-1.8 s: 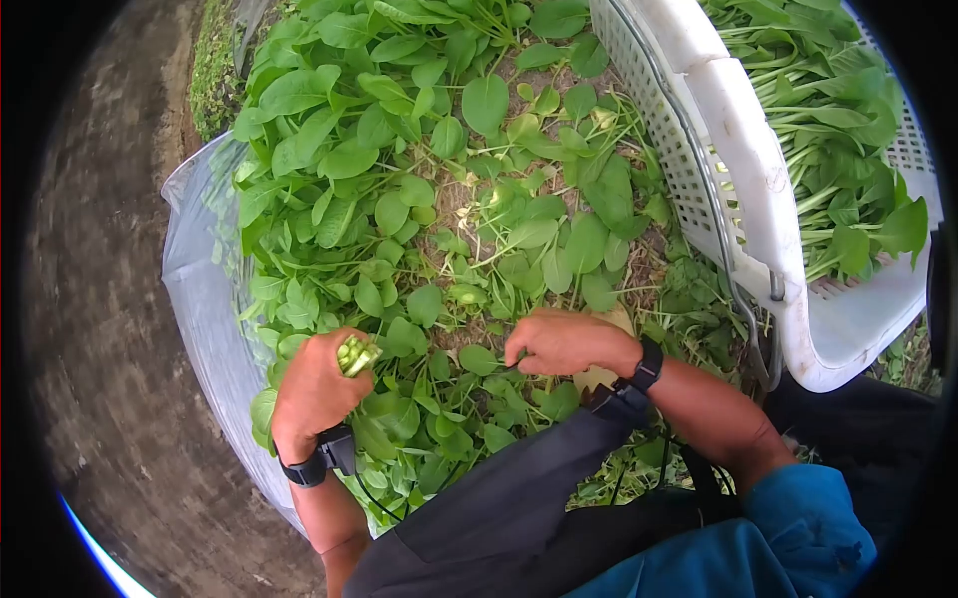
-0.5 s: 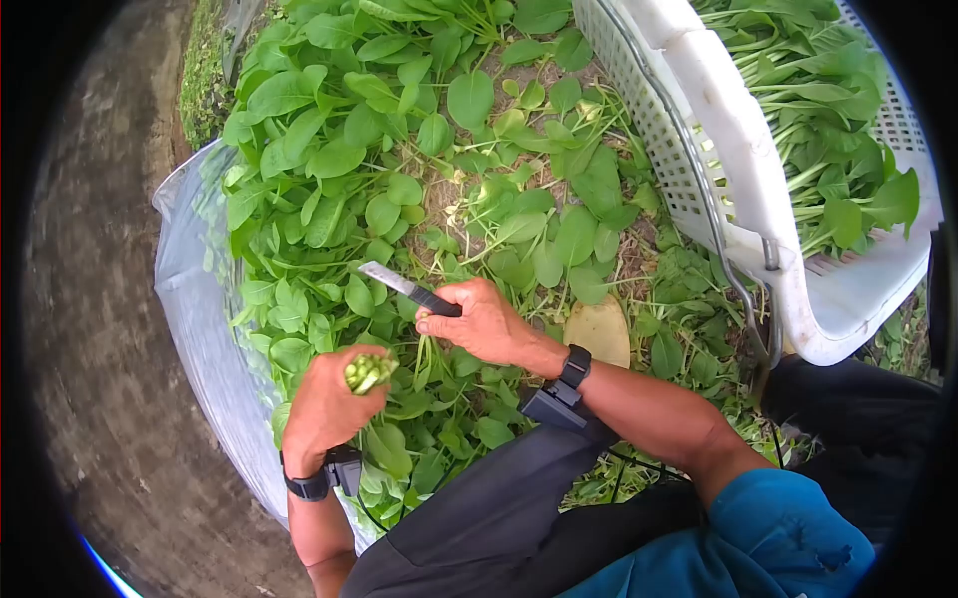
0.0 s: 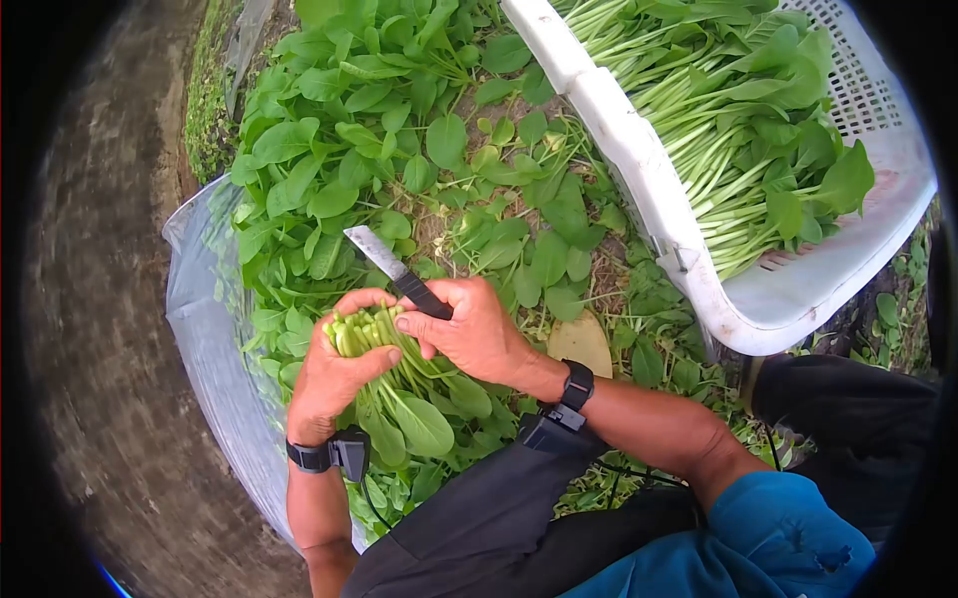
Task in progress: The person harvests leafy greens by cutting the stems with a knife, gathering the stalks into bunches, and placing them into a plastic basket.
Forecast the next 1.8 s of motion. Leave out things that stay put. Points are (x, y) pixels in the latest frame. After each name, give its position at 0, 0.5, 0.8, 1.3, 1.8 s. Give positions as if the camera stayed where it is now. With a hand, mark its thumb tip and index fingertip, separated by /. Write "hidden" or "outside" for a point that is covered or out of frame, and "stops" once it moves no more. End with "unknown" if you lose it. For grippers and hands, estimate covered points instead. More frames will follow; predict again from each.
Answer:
black-handled knife: (401, 275) (431, 323) (441, 239) (320, 398) hidden
bunch of cut leafy greens: (389, 368) (405, 360) (418, 367) (315, 379) hidden
left hand: (401, 352)/(395, 308) (424, 346)/(414, 339) (424, 358)/(415, 340) (273, 335)/(258, 296) (244, 402)/(236, 268)
right hand: (397, 326)/(404, 325) (466, 334)/(456, 315) (459, 271)/(456, 256) (339, 431)/(297, 304) unknown

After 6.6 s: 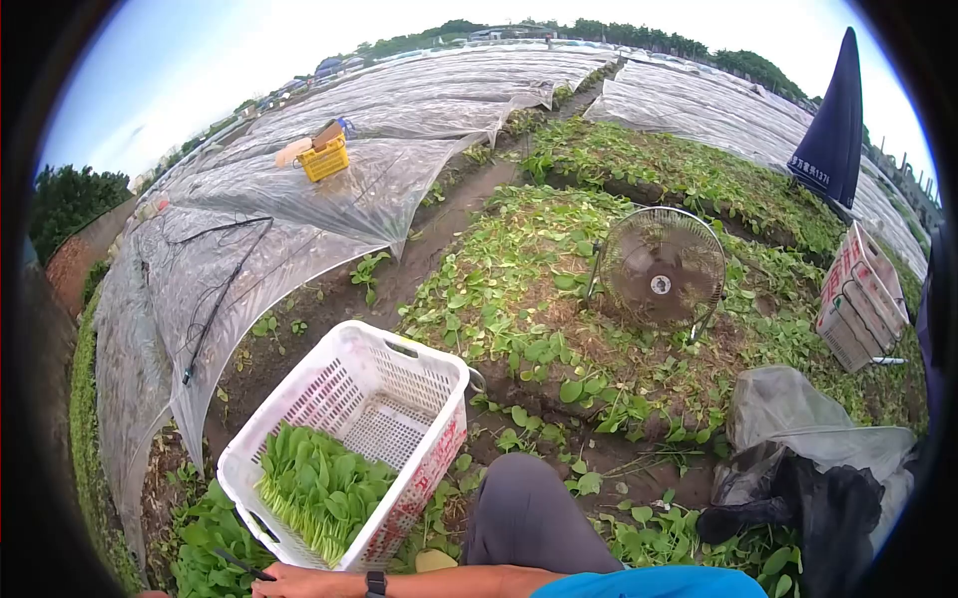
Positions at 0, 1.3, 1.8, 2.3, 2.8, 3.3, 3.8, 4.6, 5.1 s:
black-handled knife: (251, 570) (287, 556) (311, 569) (303, 562) (294, 555) (286, 548) (303, 571) (278, 550) (305, 565)
bunch of cut leafy greens: hidden (248, 559) (249, 565) (235, 560) (234, 552) (233, 569) (238, 573) (234, 575) (227, 575)
left hand: outside (266, 563)/(264, 557) (262, 566)/(261, 556) (255, 560)/(253, 551) (250, 548)/(250, 538) (242, 564)/(242, 549) (252, 567)/(253, 555) (246, 575)/(246, 560) (243, 566)/(239, 556)
right hand: (259, 594)/outside (298, 565)/(285, 552) (313, 574)/(311, 564) (315, 575)/(302, 566) (290, 554)/(284, 544) (286, 556)/(285, 550) (311, 576)/(306, 567) (272, 566)/(273, 564) (303, 567)/(301, 560)

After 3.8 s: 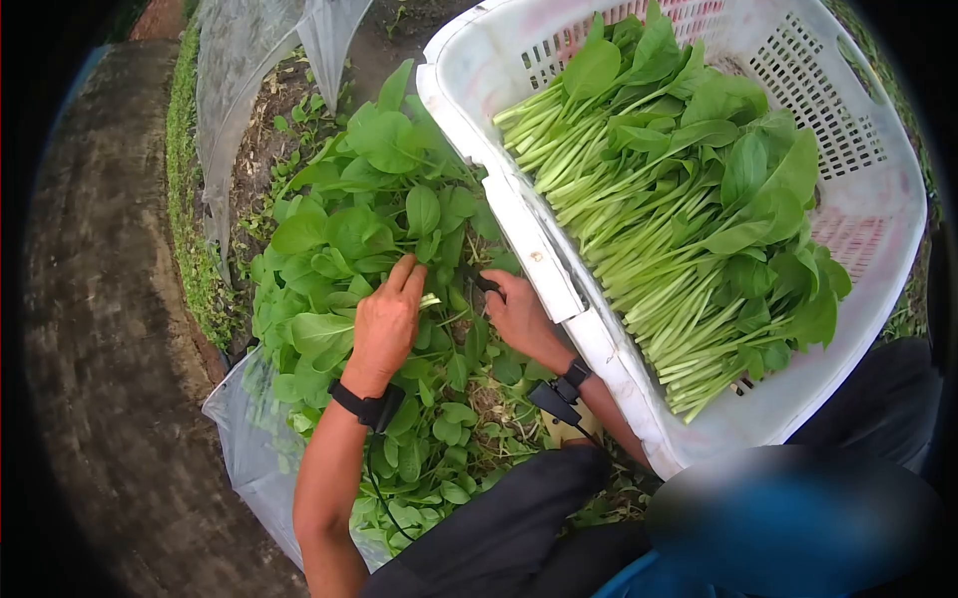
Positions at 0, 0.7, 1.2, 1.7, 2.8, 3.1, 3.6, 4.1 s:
black-handled knife: (484, 283) (477, 261) (536, 310) (470, 242) (478, 310) (494, 253) (465, 280) (439, 276)
bunch of cut leafy greens: (377, 320) (368, 325) (372, 387) (374, 281) (420, 328) (380, 329) (388, 263) (394, 276)
left hand: (412, 302)/(422, 275) (394, 319)/(404, 288) (421, 352)/(418, 326) (390, 266)/(396, 261) (447, 331)/(442, 312) (406, 303)/(413, 300) (414, 256)/(406, 254) (403, 275)/(412, 264)
right hand: (494, 295)/(491, 276) (455, 298)/(454, 288) (531, 316)/(528, 296) (483, 254)/(470, 236) (468, 314)/(462, 304) (511, 278)/(496, 257) (470, 293)/(466, 280) (452, 285)/(448, 275)

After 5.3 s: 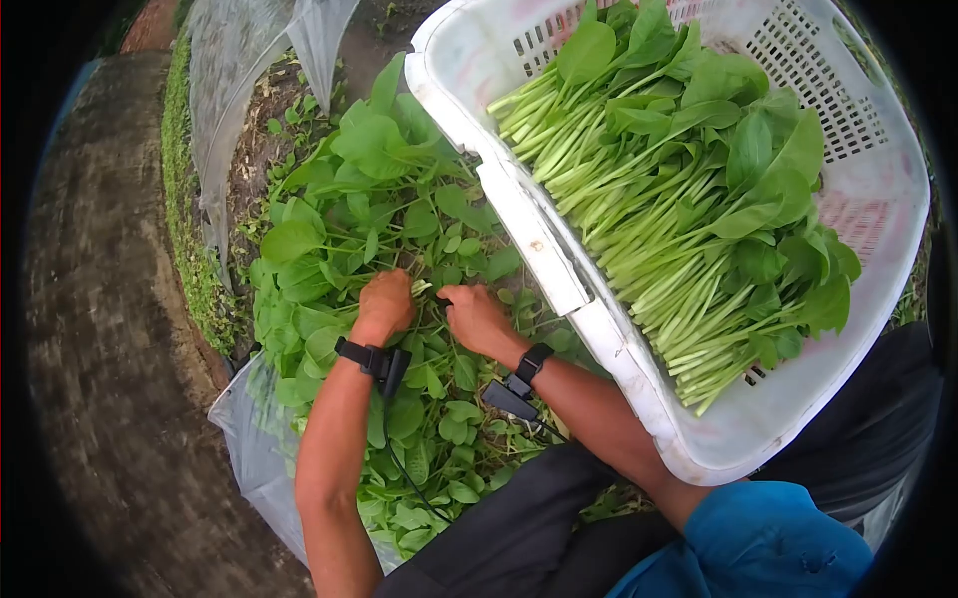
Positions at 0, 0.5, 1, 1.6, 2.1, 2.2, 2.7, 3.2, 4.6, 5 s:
black-handled knife: (442, 300) (488, 281) (503, 298) (484, 312) (470, 323) (455, 322) (488, 330) (462, 297) (472, 315) (520, 286)
bunch of cut leafy greens: (397, 300) (368, 302) (404, 342) (390, 352) (406, 328) (403, 332) (394, 336) (418, 338) (383, 398) (394, 396)
left hand: (400, 300)/(401, 293) (397, 289)/(392, 275) (442, 333)/(439, 314) (419, 341)/(418, 346) (418, 322)/(417, 321) (414, 324)/(414, 324) (409, 326)/(408, 314) (449, 336)/(439, 332) (382, 375)/(393, 365) (405, 379)/(416, 368)
right hand: (453, 307)/(447, 293) (504, 305)/(494, 284) (503, 328)/(498, 296) (507, 286)/(499, 263) (484, 332)/(467, 316) (474, 323)/(459, 310) (495, 349)/(488, 326) (468, 322)/(479, 330) (468, 339)/(465, 311) (492, 311)/(492, 308)

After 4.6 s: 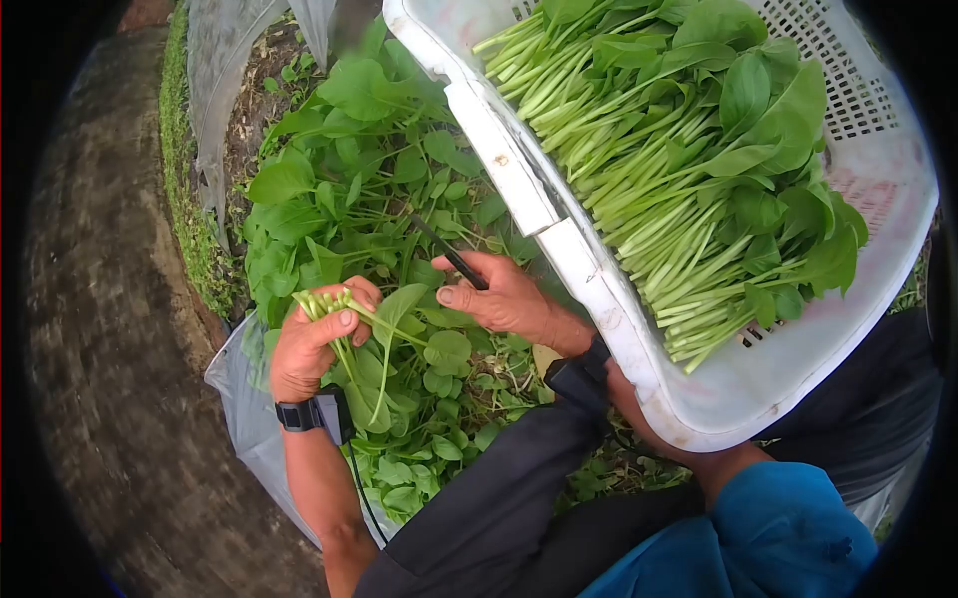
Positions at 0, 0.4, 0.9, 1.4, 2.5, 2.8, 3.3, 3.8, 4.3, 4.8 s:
black-handled knife: (454, 257) (508, 233) (411, 254) (420, 263) (415, 277) (423, 274) (420, 299) (423, 300) (421, 317) (436, 312)
bunch of cut leafy greens: (356, 338) (367, 336) (375, 249) (384, 264) (382, 273) (371, 272) (371, 294) (370, 299) (391, 321) (324, 313)
left hand: (355, 314)/(369, 305) (378, 317)/(392, 309) (398, 250)/(384, 242) (387, 257)/(383, 250) (393, 274)/(386, 266) (395, 274)/(391, 267) (386, 291)/(384, 284) (380, 295)/(378, 284) (393, 322)/(393, 314) (343, 295)/(336, 287)
right hand: (448, 281)/(448, 254) (478, 257)/(480, 255) (426, 269)/(418, 235) (435, 278)/(420, 256) (436, 288)/(420, 269) (440, 288)/(426, 265) (438, 313)/(422, 288) (436, 315)/(424, 292) (437, 335)/(427, 316) (449, 326)/(438, 304)

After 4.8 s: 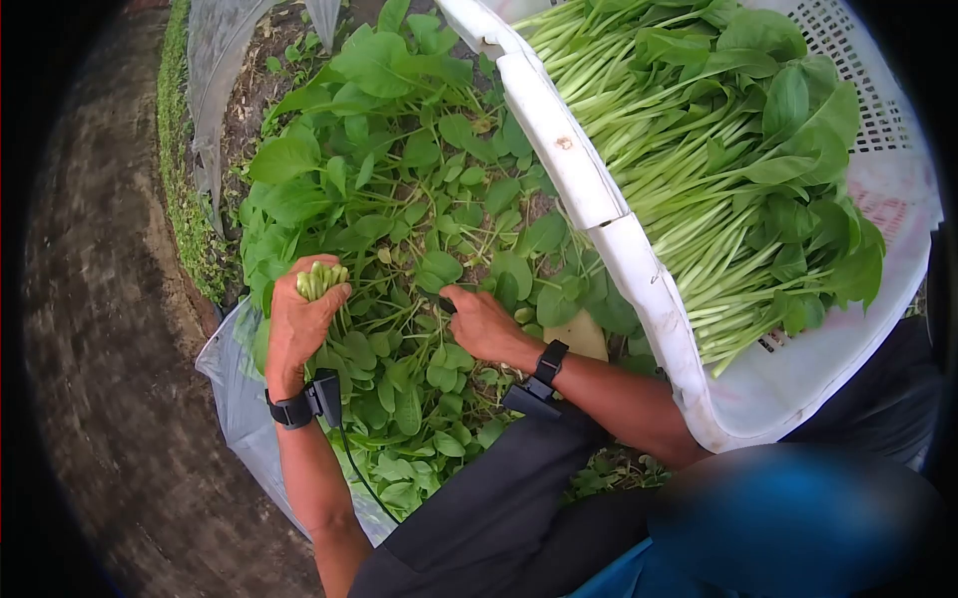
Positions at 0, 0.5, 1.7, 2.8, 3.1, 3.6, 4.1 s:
black-handled knife: (445, 303) (406, 284) (419, 316) (436, 341) (436, 354) (417, 334) (397, 348)
bunch of cut leafy greens: (328, 302) (374, 287) (375, 318) (387, 345) (404, 357) (355, 437) (346, 377)
left hand: (349, 284)/(341, 274) (377, 285)/(375, 278) (380, 322)/(379, 305) (398, 351)/(396, 338) (409, 365)/(405, 358) (372, 430)/(368, 415) (358, 379)/(356, 371)
right hand: (458, 319)/(446, 295) (420, 297)/(406, 279) (432, 324)/(418, 310) (454, 353)/(438, 340) (453, 358)/(439, 349) (435, 342)/(423, 336) (409, 355)/(398, 341)

